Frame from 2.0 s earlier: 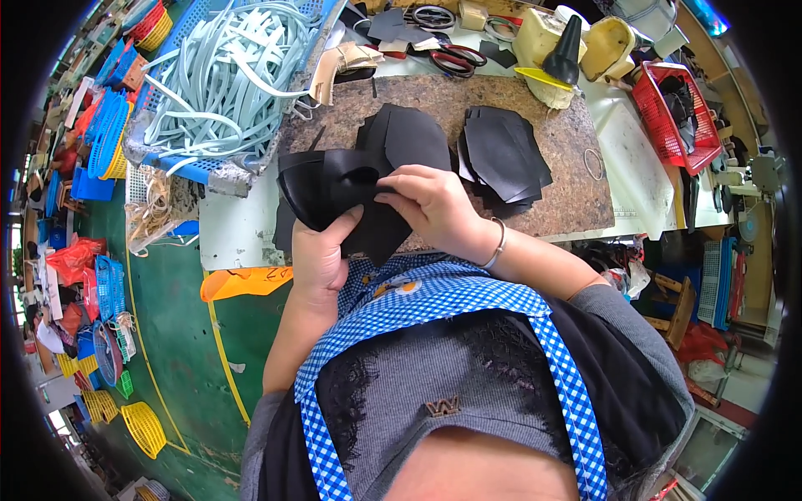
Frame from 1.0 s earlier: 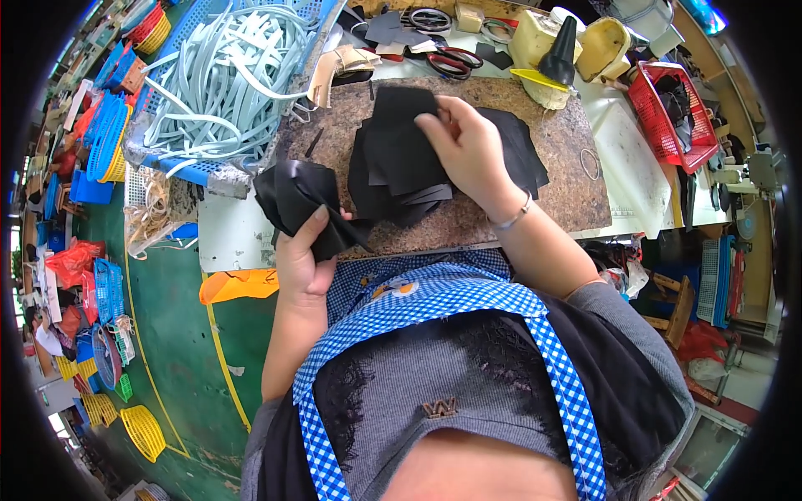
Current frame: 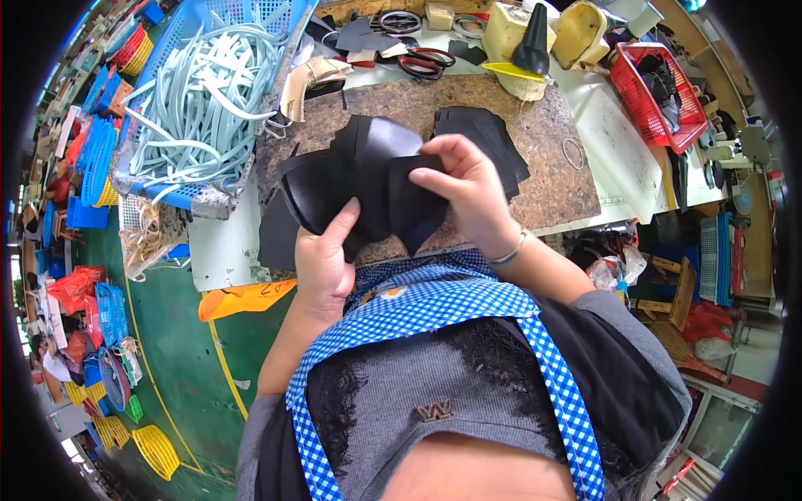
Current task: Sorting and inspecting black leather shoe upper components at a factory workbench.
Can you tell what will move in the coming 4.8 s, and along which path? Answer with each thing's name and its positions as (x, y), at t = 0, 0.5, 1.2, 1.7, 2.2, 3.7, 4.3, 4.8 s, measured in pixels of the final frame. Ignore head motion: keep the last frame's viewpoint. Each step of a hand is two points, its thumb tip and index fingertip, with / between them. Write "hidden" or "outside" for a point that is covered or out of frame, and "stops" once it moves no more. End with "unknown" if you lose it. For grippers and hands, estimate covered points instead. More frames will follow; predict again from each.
bunch of black leather pieces: (323, 193) (330, 192) (327, 195) (327, 194) (344, 196) (322, 194) (310, 189) (359, 188)
handful of glossy black leather pieces: (416, 200) (411, 199) (424, 175) (395, 221) (452, 180) (417, 215) (422, 186) hidden
left hand: (360, 205)/(350, 180) (369, 210)/(358, 179) (360, 205)/(353, 182) (374, 205)/(372, 183) (374, 206)/(361, 178) (355, 200)/(347, 181) (330, 196)/(323, 177) (372, 206)/(365, 185)
right hand: (414, 182)/(415, 152) (409, 183)/(407, 180) (432, 166)/(428, 146) (393, 213)/(389, 197) (449, 177)/(435, 145) (422, 211)/(405, 188) (426, 182)/(430, 150) (453, 181)/(453, 150)

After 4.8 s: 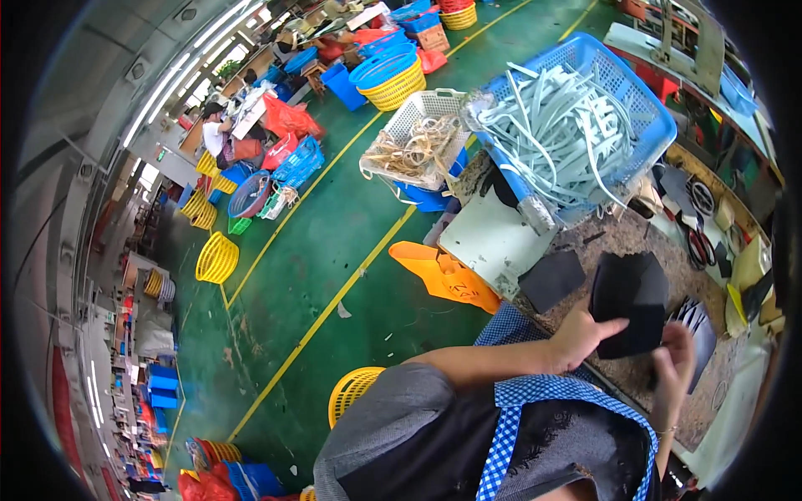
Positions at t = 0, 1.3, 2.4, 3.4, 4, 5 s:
bunch of black leather pieces: (627, 301) (596, 253) (589, 269) (638, 287) hidden hidden
small stack of black leather pieces: (551, 279) (551, 279) (551, 279) (553, 270) (604, 308) (587, 278)
left hand: (626, 320)/(628, 302) (611, 283)/(609, 261) (596, 288)/(597, 274) (545, 285)/(538, 252) (604, 327)/(614, 323) (598, 310)/(599, 278)
right hand: (663, 347)/(678, 327) (701, 340)/(707, 327) (628, 335)/(638, 290) (635, 303)/(667, 277) (619, 318)/(620, 320) (631, 303)/(650, 291)

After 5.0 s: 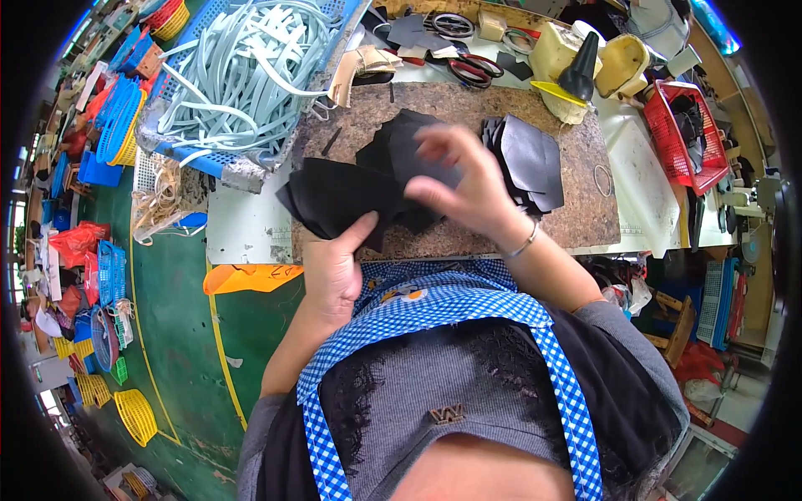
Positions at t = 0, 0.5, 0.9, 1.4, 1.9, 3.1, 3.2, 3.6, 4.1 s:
small stack of black leather pieces: (336, 198) (344, 190) (330, 197) (370, 196) (335, 193) (327, 195) (329, 195) (316, 203) (294, 205)
few black leather pieces: hidden hidden hidden hidden (394, 215) (389, 226) (389, 226) (398, 226) (425, 157)
left hand: (374, 217)/(354, 184) (380, 209)/(364, 184) (355, 203)/(357, 197) (391, 208)/(384, 182) (383, 210)/(381, 186) (381, 219)/(380, 190) (381, 216)/(379, 188) (362, 222)/(350, 190) (304, 205)/(294, 187)
right hand: (408, 182)/(424, 153) (407, 200)/(423, 145) (456, 179)/(442, 148) (421, 196)/(425, 185) (409, 210)/(421, 202) (397, 227)/(393, 210) (396, 226)/(391, 210) (402, 221)/(408, 200) (432, 156)/(437, 128)

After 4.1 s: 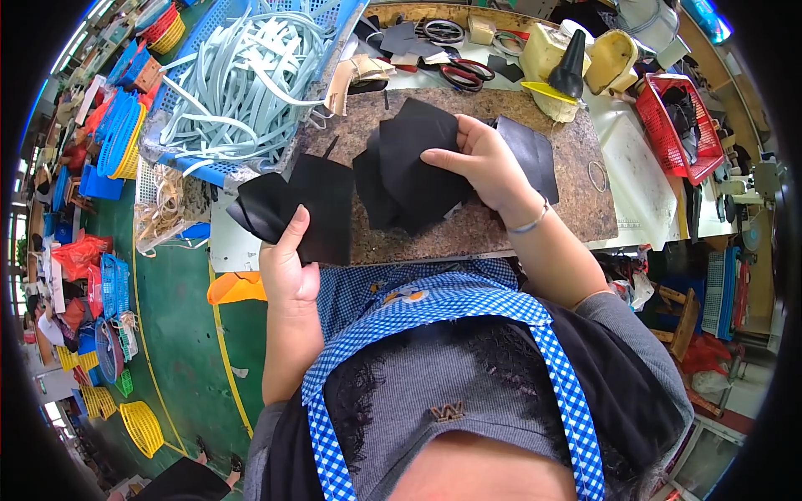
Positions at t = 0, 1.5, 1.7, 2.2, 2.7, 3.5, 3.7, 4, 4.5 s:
small stack of black leather pieces: (296, 209) (340, 193) (360, 193) (354, 192) (347, 192) (332, 188) (341, 189) (333, 188) hidden
handful of glossy black leather pieces: hidden (459, 200) (421, 216) (415, 223) (425, 209) (434, 192) (408, 223) (447, 201) (448, 208)
left hand: (305, 210)/(295, 193) (372, 206)/(360, 179) (393, 211)/(387, 187) (394, 213)/(390, 188) (385, 208)/(379, 186) (364, 192)/(352, 172) (383, 203)/(374, 178) (366, 191)/(358, 174) (423, 233)/(432, 223)
right hand: (427, 159)/(431, 132) (458, 182)/(445, 170) (431, 205)/(427, 180) (414, 211)/(417, 206) (436, 195)/(427, 183) (441, 200)/(427, 176) (418, 214)/(409, 187) (457, 194)/(437, 161) (454, 197)/(451, 180)

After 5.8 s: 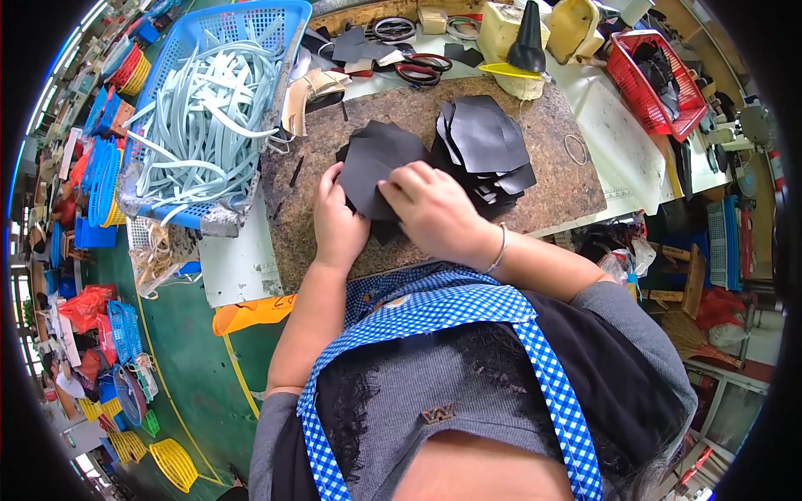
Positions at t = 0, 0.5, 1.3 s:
left hand: (364, 189)/(355, 170) (358, 164)/(361, 167) (350, 138)/(374, 156)
right hand: (407, 215)/(388, 177) (391, 230)/(381, 172) (387, 204)/(376, 169)

